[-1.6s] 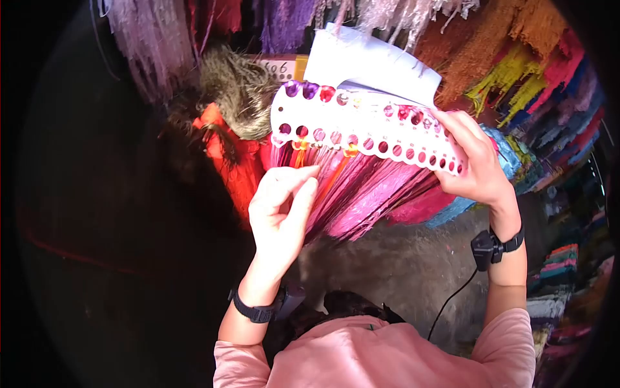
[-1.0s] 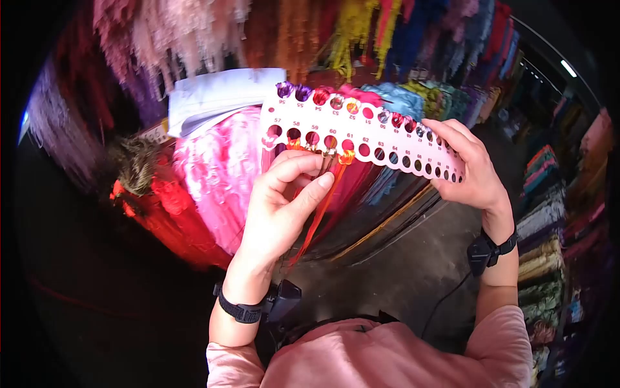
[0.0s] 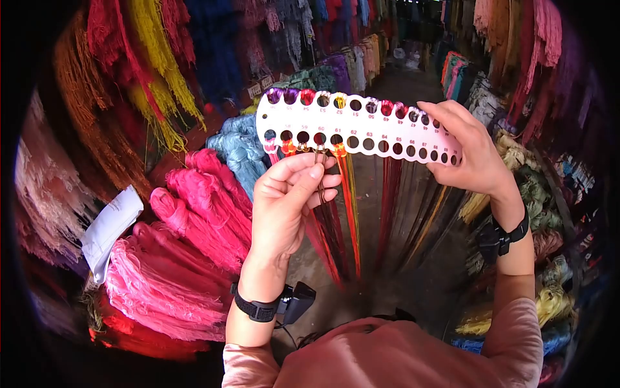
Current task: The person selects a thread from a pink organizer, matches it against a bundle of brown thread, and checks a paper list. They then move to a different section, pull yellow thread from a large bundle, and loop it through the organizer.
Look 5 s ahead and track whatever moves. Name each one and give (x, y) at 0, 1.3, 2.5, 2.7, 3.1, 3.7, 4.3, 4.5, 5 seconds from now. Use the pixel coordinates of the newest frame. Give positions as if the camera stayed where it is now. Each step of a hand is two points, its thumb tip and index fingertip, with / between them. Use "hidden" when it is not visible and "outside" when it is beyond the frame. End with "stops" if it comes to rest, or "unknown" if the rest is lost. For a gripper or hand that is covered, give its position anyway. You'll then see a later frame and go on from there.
pink thread organizer card: (360, 124) (296, 183) (281, 296) (282, 294) (274, 296) (249, 294) (253, 280) (254, 277) (340, 239)
printed paper list: (109, 229) (109, 229) (109, 229) (109, 229) (109, 229) (109, 229) (109, 229) (117, 214) (195, 328)
left hand: (314, 170)/(321, 156) (252, 242)/(265, 221) (269, 344)/(270, 321) (270, 338)/(273, 324) (268, 341)/(266, 327) (229, 339)/(231, 331) (79, 276)/(91, 280) (94, 261)/(95, 262) (137, 307)/(133, 283)
right hand: (439, 160)/(428, 107) (379, 201)/(357, 153) (325, 297)/(299, 276) (329, 295)/(303, 274) (322, 297)/(294, 275) (301, 299)/(283, 275) (278, 306)/(267, 283) (276, 300)/(269, 254) (369, 261)/(360, 256)

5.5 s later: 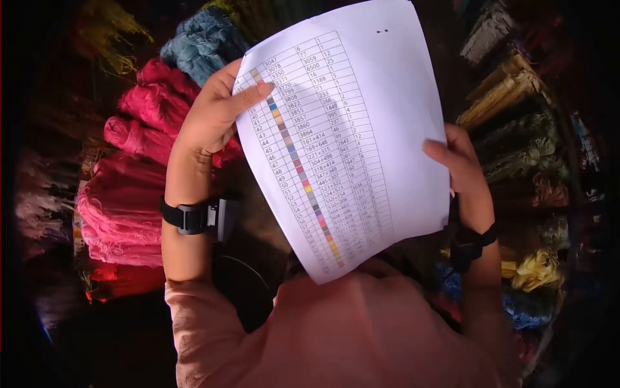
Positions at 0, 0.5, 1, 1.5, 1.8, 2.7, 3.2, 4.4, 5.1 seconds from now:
pink thread organizer card: hidden hidden hidden hidden hidden hidden (433, 1) outside outside
printed paper list: (344, 136) (395, 74) (380, 32) (395, 19) (408, 19) (423, 10) outside outside outside
left hand: (270, 86)/(277, 67) (336, 84)/(345, 74) (344, 49)/(347, 43) (387, 33)/(384, 31) (404, 34)/(401, 31) (421, 25)/(417, 23) outside outside outside
right hand: (429, 139)/(414, 138) (446, 73)/(439, 73) (422, 20)/(416, 20) (433, 9)/(426, 10) (445, 10)/(437, 11) (452, 5)/(446, 7) (439, 3)/(436, 3) outside outside

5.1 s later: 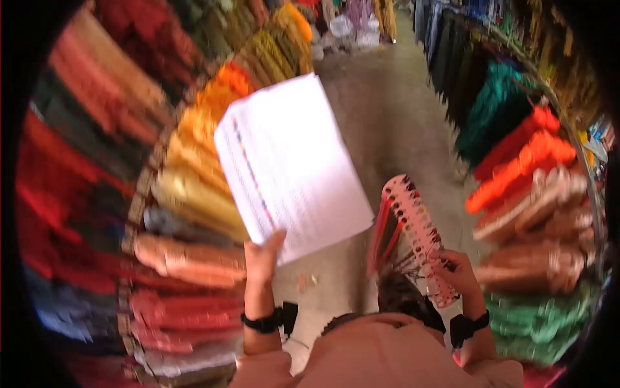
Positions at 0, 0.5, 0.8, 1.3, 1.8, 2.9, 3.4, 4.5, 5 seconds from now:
pink thread organizer card: (419, 239) (378, 45) (378, 21) (347, 4) outside (294, 5) (288, 11) stops
printed paper list: (291, 167) (271, 63) (290, 20) (279, 7) (262, 8) (271, 8) stops
left hand: (280, 231)/(277, 223) (285, 74)/(273, 75) (301, 29)/(295, 29) (292, 5)/(285, 8) (277, 5)/(273, 8) (282, 2)/(277, 5) (277, 2)/(276, 6) (301, 8)/(301, 8) (301, 2)/(301, 3)
right hand: (435, 265)/(431, 255) (394, 61)/(394, 54) (393, 35)/(392, 29) (359, 9)/(356, 7) (327, 2)/(323, 0) (305, 5)/(302, 5) (298, 11)/(293, 11) (288, 5)/(286, 4) outside/(288, 0)

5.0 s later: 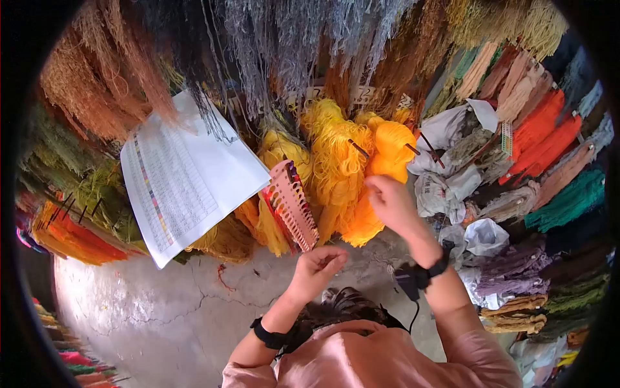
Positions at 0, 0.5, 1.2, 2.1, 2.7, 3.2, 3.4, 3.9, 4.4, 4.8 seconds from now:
yellow thread strand: hidden hidden hidden hidden (323, 278) (277, 343) (242, 385) outside outside outside
left hand: (341, 259)/(344, 255) (361, 245)/(363, 243) (336, 213)/(338, 211) (336, 210)/(337, 206) (305, 346)/(307, 348) (267, 387)/(267, 387) outside (185, 387)/(186, 384) outside outside
right hand: (373, 191)/(369, 184) (371, 85)/(367, 69) (361, 199)/(357, 185) (340, 190)/(343, 172) (335, 183)/(344, 159) (331, 274)/(322, 264) (267, 383)/(251, 377) unknown

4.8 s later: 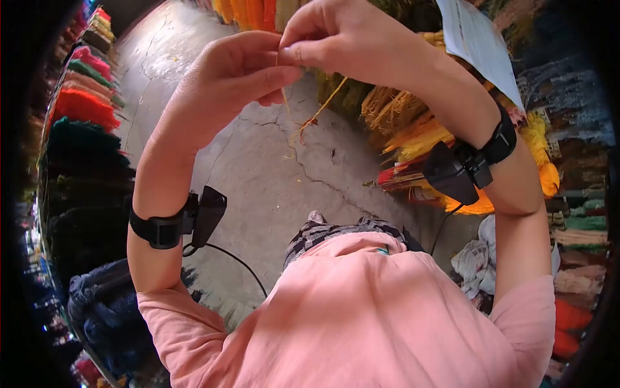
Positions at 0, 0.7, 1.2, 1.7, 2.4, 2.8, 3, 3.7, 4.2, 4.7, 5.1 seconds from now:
yellow thread strand: (281, 68) (407, 88) (467, 138) (484, 176) (494, 134) (487, 130) (496, 136) (495, 150) (477, 131) (364, 124) hidden
left hand: (292, 68)/(300, 57) (409, 64)/(408, 66) (467, 139)/(467, 135) (487, 143)/(485, 141) (489, 131)/(488, 133) (481, 127)/(482, 128) (498, 139)/(500, 140) (489, 154)/(491, 153) (467, 129)/(468, 129) (301, 121)/(304, 122) (387, 63)/(397, 76)
right hand: (306, 53)/(305, 58) (407, 113)/(400, 112) (467, 143)/(458, 126) (503, 155)/(501, 153) (501, 139)/(501, 137) (496, 144)/(495, 144) (494, 155)/(492, 154) (500, 166)/(497, 164) (491, 155)/(490, 152) (483, 142)/(485, 144) (496, 155)/(495, 153)

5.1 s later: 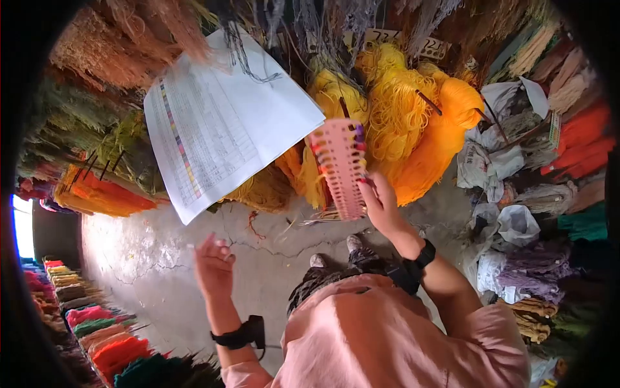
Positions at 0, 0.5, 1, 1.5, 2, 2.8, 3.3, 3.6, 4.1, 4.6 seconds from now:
pink thread organizer card: (343, 167) (432, 166) (415, 161) (379, 137) stops
printed paper list: (227, 118) (190, 109) (212, 135) stops
pale yellow thread bundle: (335, 102) (335, 102) (335, 102) (328, 129) (326, 141) (344, 139) (342, 145) (331, 163) (329, 161) (329, 156)
left hand: (193, 249)/(212, 235) (142, 189)/(143, 181) (186, 224)/(190, 222) (321, 170)/(303, 143) (355, 180)/(348, 161) (333, 159)/(318, 137) (336, 175)/(331, 151) (314, 205)/(317, 181) (324, 208)/(318, 181) (316, 220)/(312, 205)
right hand: (361, 184)/(359, 179) (443, 177)/(438, 175) (433, 170)/(428, 169) (421, 166)/(426, 153) (323, 166)/(314, 152) (339, 164)/(328, 150) (338, 160)/(331, 142) (342, 142)/(340, 134) (325, 168)/(331, 134) (328, 164)/(328, 140)

